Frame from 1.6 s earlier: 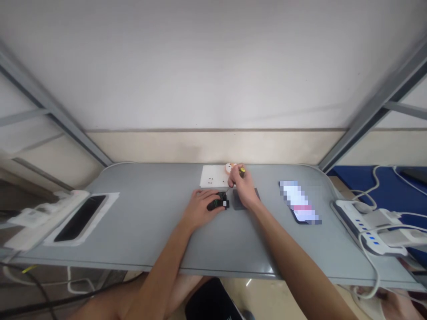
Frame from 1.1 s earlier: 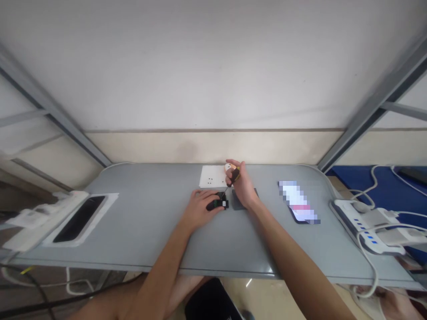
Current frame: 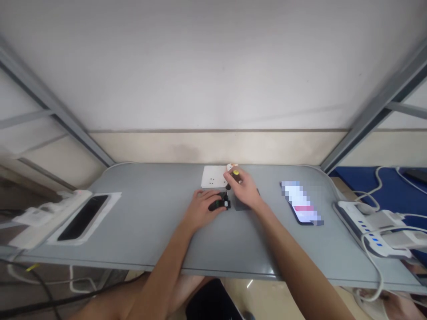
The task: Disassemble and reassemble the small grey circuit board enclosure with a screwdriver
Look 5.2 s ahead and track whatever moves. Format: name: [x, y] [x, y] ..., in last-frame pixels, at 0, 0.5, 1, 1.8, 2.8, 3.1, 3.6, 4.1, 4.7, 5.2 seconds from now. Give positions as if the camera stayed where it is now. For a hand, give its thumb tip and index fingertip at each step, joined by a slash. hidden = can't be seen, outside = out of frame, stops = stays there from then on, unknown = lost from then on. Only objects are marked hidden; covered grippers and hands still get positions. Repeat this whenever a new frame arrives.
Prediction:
black and yellow screwdriver: [234, 179] [238, 172] [236, 174] [235, 176] [234, 177] [233, 177] [226, 179] [224, 180] stops
left hand: [224, 207]/[223, 201] [221, 201]/[221, 200] [209, 191]/[211, 190] [210, 192]/[212, 191] [210, 192]/[212, 192] [211, 193]/[213, 193] [201, 195]/[208, 190] [204, 194]/[210, 195] stops
right hand: [226, 173]/[229, 180] [237, 166]/[236, 171] [241, 163]/[237, 171] [243, 161]/[237, 172] [241, 162]/[235, 172] [240, 162]/[234, 171] [228, 172]/[227, 174] [225, 175]/[225, 177] stops

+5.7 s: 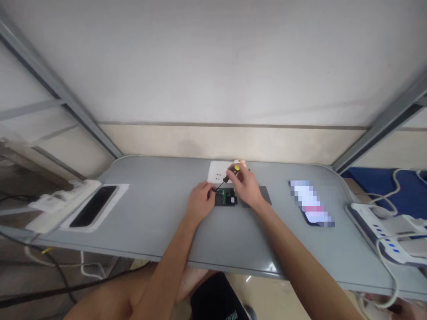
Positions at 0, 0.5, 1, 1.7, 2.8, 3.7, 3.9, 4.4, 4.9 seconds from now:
black and yellow screwdriver: [228, 178] [214, 173] [219, 173] [221, 174] [222, 174] [224, 174] [226, 171] stops
right hand: [227, 172]/[228, 174] [209, 169]/[217, 173] [223, 158]/[212, 158] [217, 161]/[222, 164] [225, 156]/[222, 163] [221, 159]/[227, 166] [232, 155]/[222, 163] [230, 154]/[217, 159] [231, 154]/[219, 162]

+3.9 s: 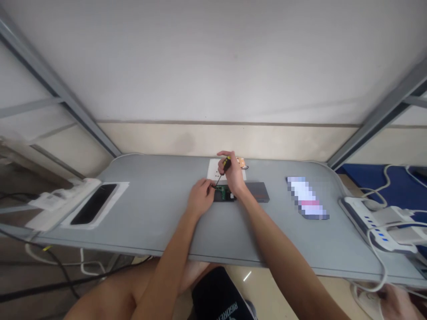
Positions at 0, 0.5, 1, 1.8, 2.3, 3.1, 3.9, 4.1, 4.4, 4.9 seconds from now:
right hand: [231, 151]/[222, 159] [228, 151]/[216, 155] [230, 151]/[218, 158] [220, 156]/[227, 162] [222, 154]/[228, 162] [219, 157]/[220, 160] [232, 150]/[222, 158] [220, 157]/[224, 162] [231, 150]/[223, 156] [231, 150]/[222, 160]

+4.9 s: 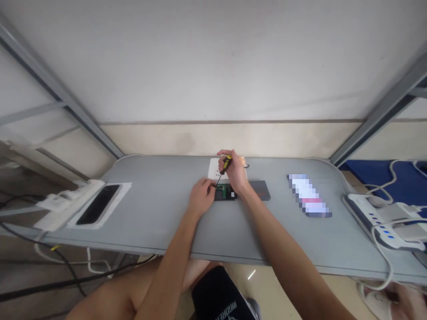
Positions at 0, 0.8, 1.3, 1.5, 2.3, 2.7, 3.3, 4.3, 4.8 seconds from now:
black and yellow screwdriver: [225, 165] [226, 169] [227, 169] [224, 167] [224, 168] [226, 166] [237, 158] [251, 186] [245, 189]
grey enclosure cover: [258, 190] [258, 190] [258, 190] [258, 190] [258, 190] [258, 190] [258, 190] [233, 193] [226, 195]
left hand: [211, 187]/[217, 186] [211, 186]/[217, 186] [211, 186]/[217, 186] [211, 186]/[216, 186] [211, 186]/[217, 185] [211, 186]/[216, 186] [209, 185]/[214, 183] [210, 187]/[212, 193] [211, 188]/[213, 196]
right hand: [230, 149]/[222, 159] [222, 153]/[228, 160] [223, 153]/[231, 160] [227, 151]/[221, 156] [226, 152]/[221, 153] [227, 152]/[222, 158] [231, 150]/[230, 151] [232, 199]/[232, 186] [227, 205]/[225, 188]

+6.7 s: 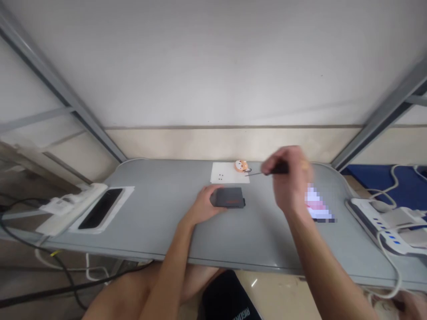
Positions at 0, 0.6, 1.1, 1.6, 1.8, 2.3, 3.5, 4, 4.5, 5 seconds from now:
black and yellow screwdriver: [278, 169] [246, 173] [243, 175] [261, 174] stops
grey enclosure cover: [229, 197] [230, 193] [229, 190] [227, 186] [230, 186] hidden hidden hidden hidden hidden
left hand: [225, 209]/[224, 189] [220, 190]/[223, 191] [219, 189]/[220, 188] [220, 190]/[217, 180] [228, 191]/[229, 185] [237, 191]/[238, 188] [235, 187]/[236, 188] stops
right hand: [291, 227]/[279, 217] [258, 163]/[246, 173] [250, 165]/[242, 175] [268, 163]/[263, 171] stops

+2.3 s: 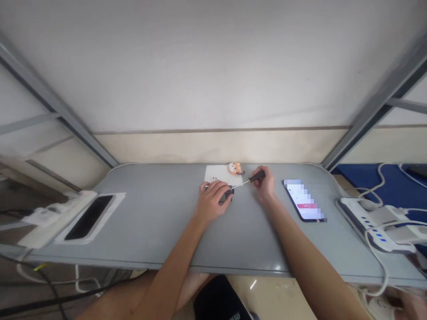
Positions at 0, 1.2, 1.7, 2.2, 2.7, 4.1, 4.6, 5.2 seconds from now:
black and yellow screwdriver: [256, 177] [257, 176] [256, 176] [256, 176] [256, 176] [239, 178] [236, 182] [236, 181]
left hand: [229, 194]/[231, 191] [227, 191]/[229, 191] [228, 191]/[230, 191] [226, 191]/[229, 187] [227, 191]/[229, 190] [202, 188]/[205, 186] [205, 190]/[208, 188] [206, 189]/[209, 189]
right hand: [260, 167]/[258, 174] [261, 167]/[259, 172] [259, 167]/[258, 173] [260, 167]/[258, 173] [259, 167]/[257, 173] [245, 169]/[239, 176] [241, 172]/[236, 179] [241, 171]/[236, 179]

